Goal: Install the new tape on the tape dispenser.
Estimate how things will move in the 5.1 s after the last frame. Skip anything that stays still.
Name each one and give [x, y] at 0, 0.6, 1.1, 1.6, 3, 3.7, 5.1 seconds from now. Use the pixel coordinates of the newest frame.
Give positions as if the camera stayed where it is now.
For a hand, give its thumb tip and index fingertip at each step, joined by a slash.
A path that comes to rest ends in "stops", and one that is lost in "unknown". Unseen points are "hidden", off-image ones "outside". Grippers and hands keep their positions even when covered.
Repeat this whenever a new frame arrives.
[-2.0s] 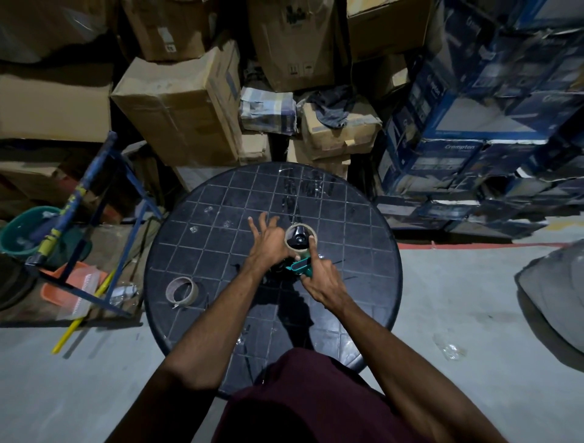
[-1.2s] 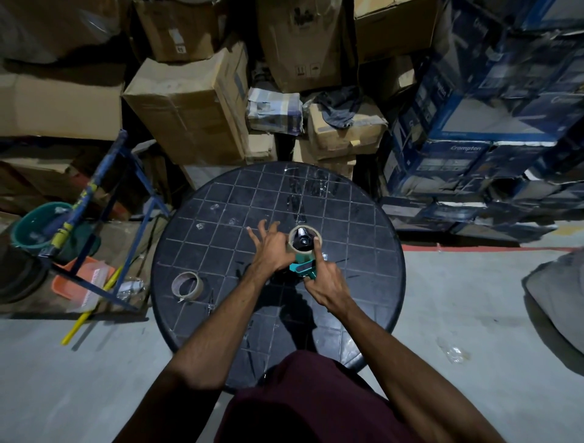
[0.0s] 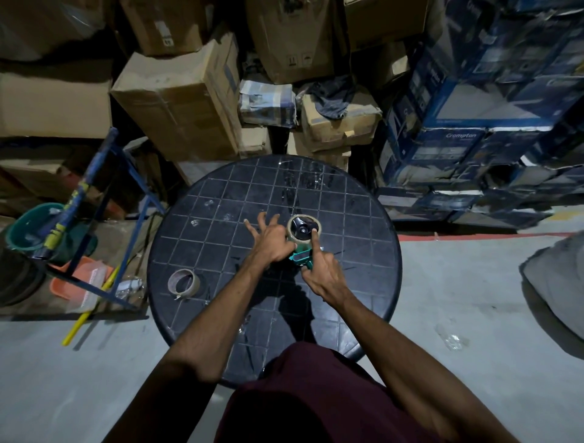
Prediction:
teal tape dispenser: [302, 255] [302, 252] [301, 253] [299, 254] [278, 255] [288, 251] [294, 258]
full roll of clear tape: [304, 229] [303, 227] [303, 227] [299, 230] [280, 235] [291, 231] hidden
left hand: [293, 247]/[287, 246] [294, 241]/[283, 243] [285, 248]/[285, 247] [285, 247]/[282, 252] [275, 254]/[270, 245] [280, 256]/[276, 259] [267, 250]/[264, 245]
right hand: [309, 268]/[319, 229] [308, 267]/[319, 228] [306, 267]/[318, 229] [303, 270]/[314, 229] [288, 271]/[290, 244] [295, 264]/[303, 238] [295, 257]/[296, 258]

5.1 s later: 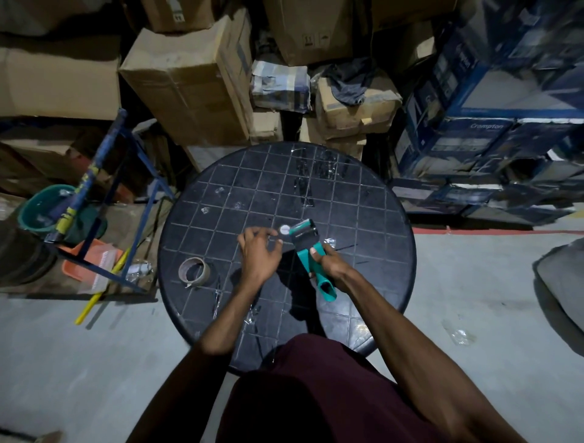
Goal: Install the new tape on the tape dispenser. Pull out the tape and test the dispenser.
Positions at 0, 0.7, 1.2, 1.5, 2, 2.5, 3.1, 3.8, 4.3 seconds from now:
teal tape dispenser: [308, 252] [299, 249] [292, 246] [289, 245] [289, 246] [278, 248] [314, 278] [339, 380] [331, 386]
full roll of clear tape: hidden hidden hidden hidden [266, 236] [251, 230] [300, 249] [322, 355] [333, 359]
left hand: [281, 243]/[278, 238] [305, 262]/[314, 267] [299, 274]/[305, 267] [295, 273]/[301, 266] [295, 273]/[300, 268] [288, 280]/[287, 270] [302, 313]/[307, 305] [341, 412]/[336, 412] [334, 413]/[323, 403]
right hand: [310, 251]/[310, 252] [308, 238]/[305, 241] [308, 225]/[308, 217] [307, 220]/[310, 218] [318, 229]/[320, 223] [340, 245]/[335, 249] [334, 298]/[328, 297] [350, 331]/[349, 331] [346, 332]/[340, 329]

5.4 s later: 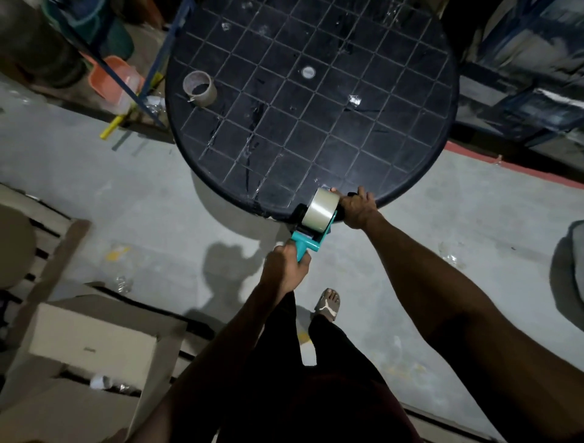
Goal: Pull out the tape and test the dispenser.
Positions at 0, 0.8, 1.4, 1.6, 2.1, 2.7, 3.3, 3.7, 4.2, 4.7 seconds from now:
teal tape dispenser: [308, 237] [277, 264] [269, 247] [274, 233] [287, 189] [277, 113] [271, 80] [287, 58] [302, 65] [299, 71]
full roll of clear tape: [320, 210] [294, 249] [298, 240] [304, 224] [315, 167] [305, 94] [292, 57] [310, 33] [321, 42] [317, 52]
left hand: [307, 254]/[293, 254] [284, 285]/[272, 286] [281, 270]/[258, 264] [284, 254]/[270, 251] [300, 219]/[284, 210] [291, 148]/[277, 139] [279, 108]/[268, 98] [298, 87]/[286, 77] [313, 87]/[300, 78] [309, 93]/[298, 87]
right hand: [341, 215]/[335, 191] [341, 222]/[329, 191] [338, 245]/[327, 215] [326, 248]/[319, 214] [333, 200]/[337, 162] [316, 131]/[331, 95] [294, 82]/[314, 57] [316, 51]/[331, 32] [331, 55]/[339, 45] [321, 64]/[328, 53]

